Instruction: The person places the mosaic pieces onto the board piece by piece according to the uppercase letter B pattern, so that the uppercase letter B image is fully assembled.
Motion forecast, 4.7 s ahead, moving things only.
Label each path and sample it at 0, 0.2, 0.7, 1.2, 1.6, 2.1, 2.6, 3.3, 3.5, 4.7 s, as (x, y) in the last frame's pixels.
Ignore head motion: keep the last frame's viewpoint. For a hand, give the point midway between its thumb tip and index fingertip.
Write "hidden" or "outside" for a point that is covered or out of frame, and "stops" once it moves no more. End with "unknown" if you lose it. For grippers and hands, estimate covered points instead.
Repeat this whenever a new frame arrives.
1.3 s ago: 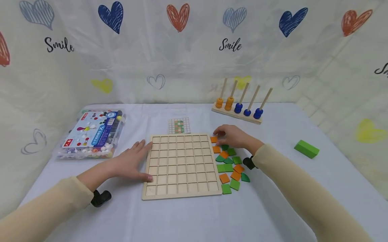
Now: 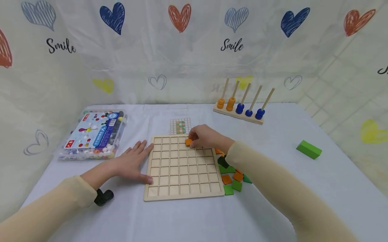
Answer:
orange square tile: (189, 142) (178, 145) (174, 146) stops
light green square tile: (233, 153) (233, 153) (233, 153) (233, 153) (233, 153) (233, 153) (233, 152) (231, 147) (217, 145) (182, 146)
right hand: (194, 143) (184, 147) (180, 148) (180, 147) (198, 138) (232, 145) (238, 152) (238, 148) (224, 147) (187, 148)

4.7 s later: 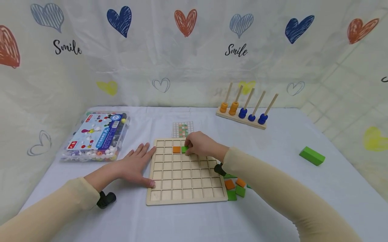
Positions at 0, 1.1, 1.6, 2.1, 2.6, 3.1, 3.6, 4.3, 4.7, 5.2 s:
dark green quarter-circle tile: (229, 152) (229, 152) (229, 152) (229, 152) (229, 152) (228, 151) (226, 149) (201, 145) (194, 148) (193, 149)
right hand: (190, 151) (189, 151) (190, 150) (205, 142) (233, 145) (233, 152) (231, 150) (205, 144) (197, 147) (196, 149)

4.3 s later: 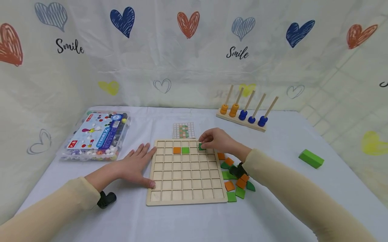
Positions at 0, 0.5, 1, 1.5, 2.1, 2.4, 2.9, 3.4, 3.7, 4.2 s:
dark green quarter-circle tile: (201, 147) (194, 149) stops
right hand: (206, 145) (198, 148) (197, 150) (198, 151) (199, 149) (207, 147) (234, 151) (246, 166) (246, 168) (241, 166)

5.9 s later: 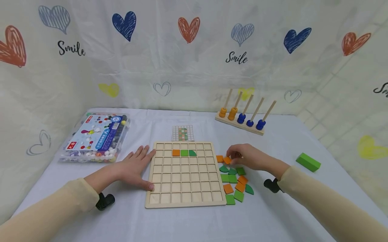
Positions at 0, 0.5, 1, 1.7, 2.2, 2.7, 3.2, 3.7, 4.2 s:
orange square tile: (227, 160) (201, 160) (194, 159) stops
right hand: (233, 161) (208, 162) (199, 162) (199, 161) (201, 160) (224, 159) (229, 169) (228, 170) (224, 163)

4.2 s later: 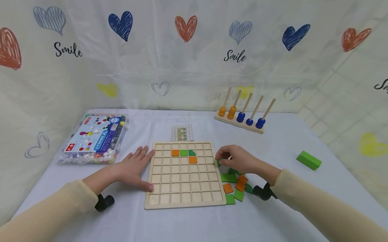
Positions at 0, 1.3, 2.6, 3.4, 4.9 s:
dark green quarter-circle tile: (219, 163) (193, 169) stops
right hand: (223, 163) (200, 168) (200, 168) (231, 162) (247, 168)

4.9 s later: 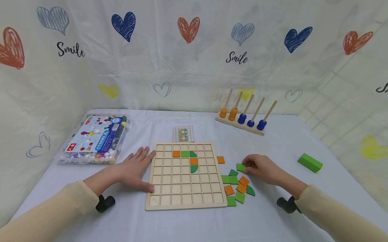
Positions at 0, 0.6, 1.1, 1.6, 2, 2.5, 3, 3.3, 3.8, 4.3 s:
light green square tile: (241, 167) (240, 169) (238, 166) (238, 164) (228, 159) (194, 165) (186, 169) stops
right hand: (248, 169) (246, 171) (246, 168) (245, 167) (234, 162) (201, 167) (193, 172) (191, 172) (191, 172) (194, 169)

